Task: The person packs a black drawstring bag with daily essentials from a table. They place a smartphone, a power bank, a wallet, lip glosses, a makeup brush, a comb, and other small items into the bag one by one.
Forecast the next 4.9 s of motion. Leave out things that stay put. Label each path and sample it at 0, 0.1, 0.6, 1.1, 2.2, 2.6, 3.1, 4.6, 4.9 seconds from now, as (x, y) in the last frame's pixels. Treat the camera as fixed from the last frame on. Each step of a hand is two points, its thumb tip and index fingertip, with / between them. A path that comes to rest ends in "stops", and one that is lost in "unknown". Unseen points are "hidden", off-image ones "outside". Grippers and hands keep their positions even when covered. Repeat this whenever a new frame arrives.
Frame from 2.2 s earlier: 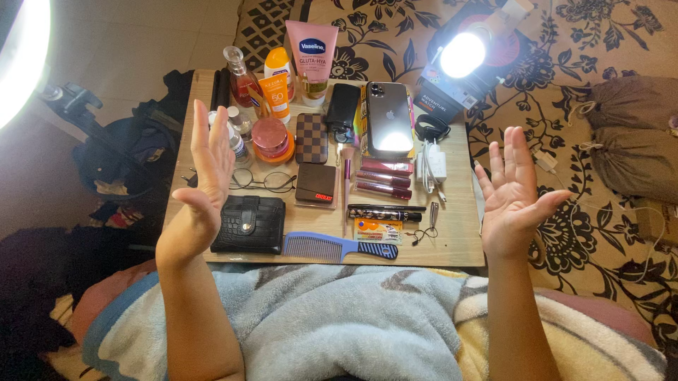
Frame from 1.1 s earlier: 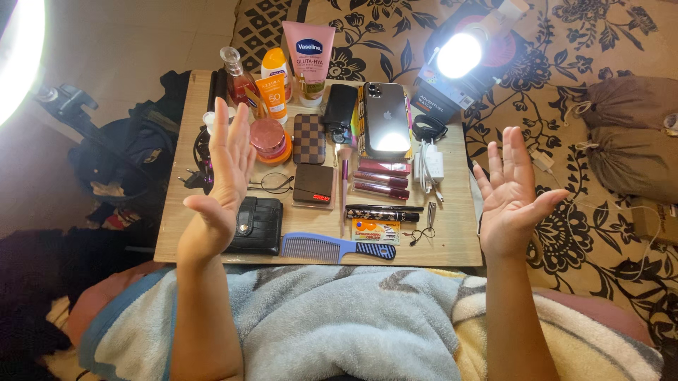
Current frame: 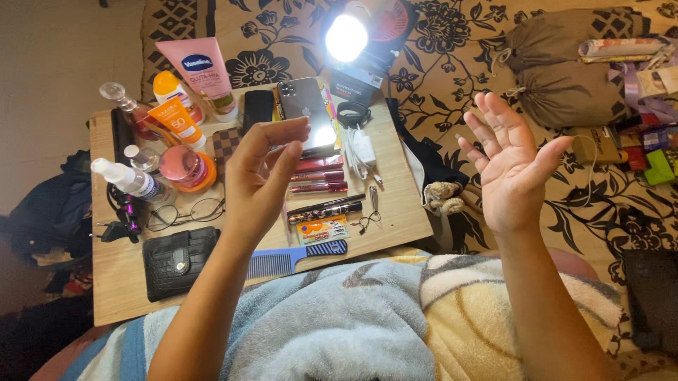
black bag with rope handles: (426, 175) (426, 175) (426, 175) (440, 169) (450, 150) (452, 149) (448, 154) (470, 180) (461, 181)
left hand: (299, 147)/(302, 125) (325, 139)/(331, 119) (404, 167)/(423, 156) (414, 175)/(421, 172) (417, 155)/(425, 142) (427, 200)/(410, 143) (420, 194)/(403, 153) (423, 192)/(429, 186) (412, 194)/(415, 192)
right hand: (571, 140)/(489, 98) (569, 137)/(488, 101) (424, 137)/(430, 129) (429, 170)/(423, 159) (460, 184)/(471, 127) (457, 175)/(455, 152) (442, 217)/(446, 207) (453, 131)/(460, 128) (451, 121)/(460, 118)

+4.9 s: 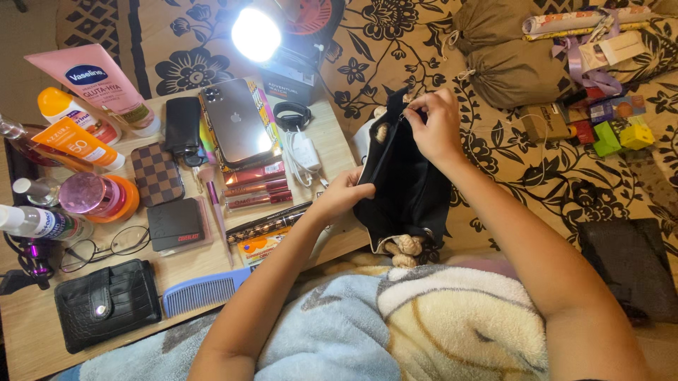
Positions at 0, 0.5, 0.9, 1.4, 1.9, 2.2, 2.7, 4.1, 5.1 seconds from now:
black bag with rope handles: (405, 182) (410, 176) (420, 178) (421, 167) (408, 172) (408, 173) (418, 161) (402, 176) (409, 171)
white charger with cable: (302, 155) (302, 155) (302, 155) (302, 155) (302, 155) (302, 155) (308, 148) (438, 143) (422, 172)
left hand: (374, 190)/(377, 187) (351, 178)/(351, 162) (374, 161)/(370, 160) (375, 171)/(352, 144) (366, 144)/(368, 162) (365, 145)/(373, 156) (373, 150)/(375, 152) (357, 147)/(373, 151) (350, 147)/(366, 148)
right hand: (405, 111)/(413, 108) (458, 128)/(454, 117) (456, 127)/(456, 105) (473, 113)/(479, 108) (432, 141)/(453, 129) (407, 128)/(416, 116) (297, 164)/(320, 130) (445, 143)/(429, 116) (401, 183)/(410, 156)

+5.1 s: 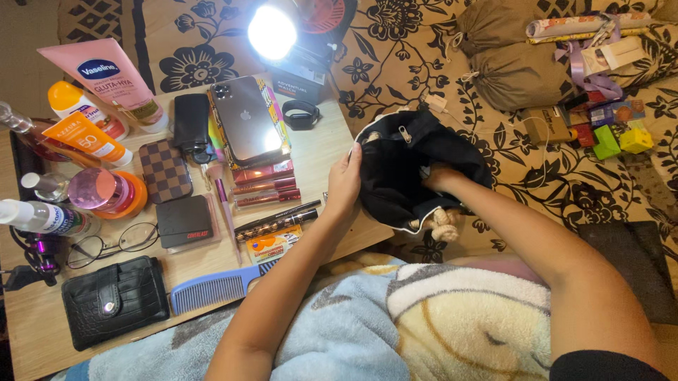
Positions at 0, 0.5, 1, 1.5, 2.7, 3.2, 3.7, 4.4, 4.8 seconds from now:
black bag with rope handles: (413, 171) (400, 178) (406, 182) (401, 181) (398, 174) (399, 171) (396, 172) (401, 171) (409, 163)
black smartwatch: (301, 114) (301, 114) (301, 114) (306, 119) (402, 169) hidden hidden hidden hidden
right hand: (403, 183)/(412, 156) (357, 170)/(363, 165) (379, 168)/(388, 170) (312, 132)/(307, 108) (409, 173)/(419, 172) (402, 175)/(413, 166) (385, 171)/(387, 159) (395, 119)/(390, 127) (269, 129)/(291, 93)

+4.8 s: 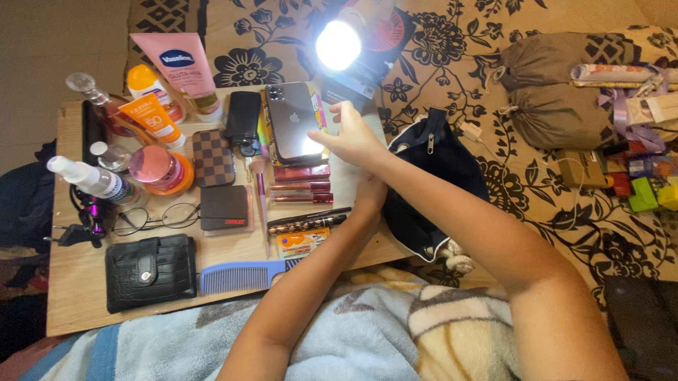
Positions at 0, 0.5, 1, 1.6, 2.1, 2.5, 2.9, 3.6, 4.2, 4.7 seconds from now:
black bag with rope handles: (434, 185) (447, 177) (443, 180) (425, 187) (416, 188) (420, 187) (423, 192) (438, 181) stops
gray iPhone: (295, 120) (293, 116) (317, 127) (463, 191) hidden hidden hidden hidden hidden hidden
left hand: (383, 164)/(391, 169) (397, 151)/(410, 163) (395, 158)/(396, 145) (382, 158)/(397, 163) (376, 159)/(391, 165) (377, 159)/(391, 167) (378, 160)/(393, 168) (388, 153)/(390, 169) (393, 157)/(402, 166) (399, 166)/(397, 163)
right hand: (307, 133)/(332, 103) (279, 150)/(323, 87) (334, 179)/(349, 106) (464, 201)/(448, 192) (395, 188)/(397, 189) (388, 188)/(393, 188) (431, 179)/(445, 191) (273, 143)/(309, 108) (279, 150)/(313, 104) (302, 140)/(305, 125)

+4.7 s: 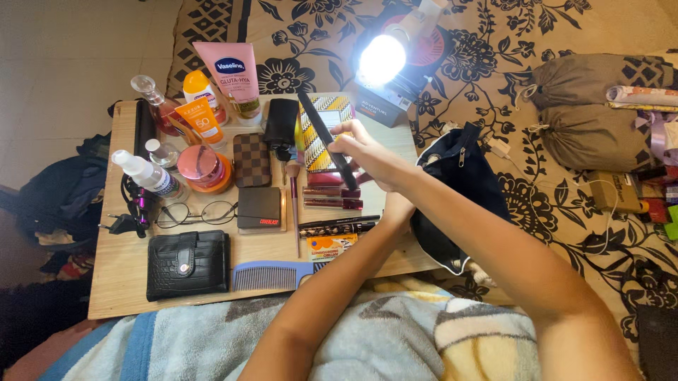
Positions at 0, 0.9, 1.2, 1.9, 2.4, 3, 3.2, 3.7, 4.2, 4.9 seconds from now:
black bag with rope handles: (462, 197) (450, 201) (443, 202) (449, 198) (442, 200) (438, 209) (439, 211) (446, 216) (458, 206) (467, 201)
black smartphone: (327, 140) (480, 220) hidden hidden hidden hidden hidden hidden hidden hidden
left hand: (423, 178)/(420, 175) (405, 169)/(420, 178) (401, 170)/(415, 178) (402, 171)/(414, 177) (400, 171)/(410, 176) (395, 181)/(407, 189) (395, 181)/(407, 191) (401, 183)/(416, 192) (410, 193)/(419, 198) (425, 183)/(425, 191)
right hand: (332, 147)/(335, 133) (476, 212)/(469, 218) (427, 185)/(428, 188) (453, 187)/(457, 187) (422, 194)/(426, 192) (419, 209)/(423, 214) (415, 209)/(420, 209) (452, 178)/(455, 194) (326, 149)/(352, 136) (323, 159)/(361, 134)

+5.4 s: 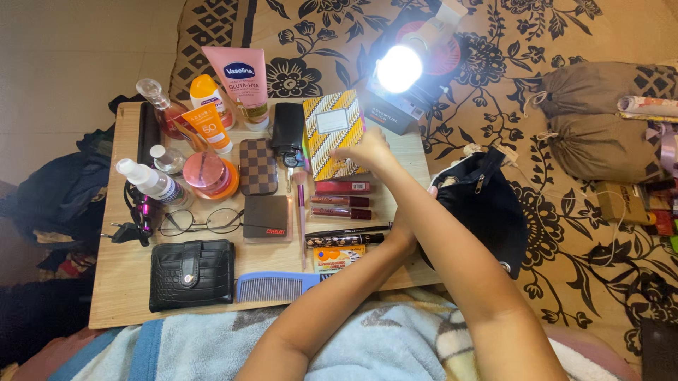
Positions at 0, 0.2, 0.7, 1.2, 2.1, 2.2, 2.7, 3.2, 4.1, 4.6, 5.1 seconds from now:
black bag with rope handles: (477, 210) (475, 210) (463, 226) (450, 219) (452, 217) (453, 217) (457, 225) (472, 212) (474, 210) (472, 212) (462, 234)
yellow patterned notebook: (335, 134) (332, 134) (378, 176) (518, 236) hidden hidden hidden hidden hidden hidden hidden
folded tie-dye cloth: hidden hidden (327, 137) (327, 137) (327, 137) (327, 137) (327, 137) (332, 138) (339, 131) (355, 141) (418, 156)
left hand: (433, 189)/(434, 200) (432, 192)/(434, 197) (431, 200)/(436, 190) (414, 186)/(429, 196) (410, 187)/(425, 195) (411, 186)/(425, 194) (414, 186)/(427, 197) (429, 198)/(435, 201) (437, 201)/(437, 206) (430, 193)/(434, 189) (420, 192)/(422, 189)
right hand: (324, 150)/(346, 136) (333, 124)/(336, 131) (398, 167)/(390, 164) (514, 221)/(518, 207) (440, 205)/(442, 206) (438, 207)/(440, 208) (429, 197)/(444, 216) (339, 148)/(368, 151) (350, 141)/(349, 126) (372, 154)/(366, 152) (444, 181)/(435, 162)

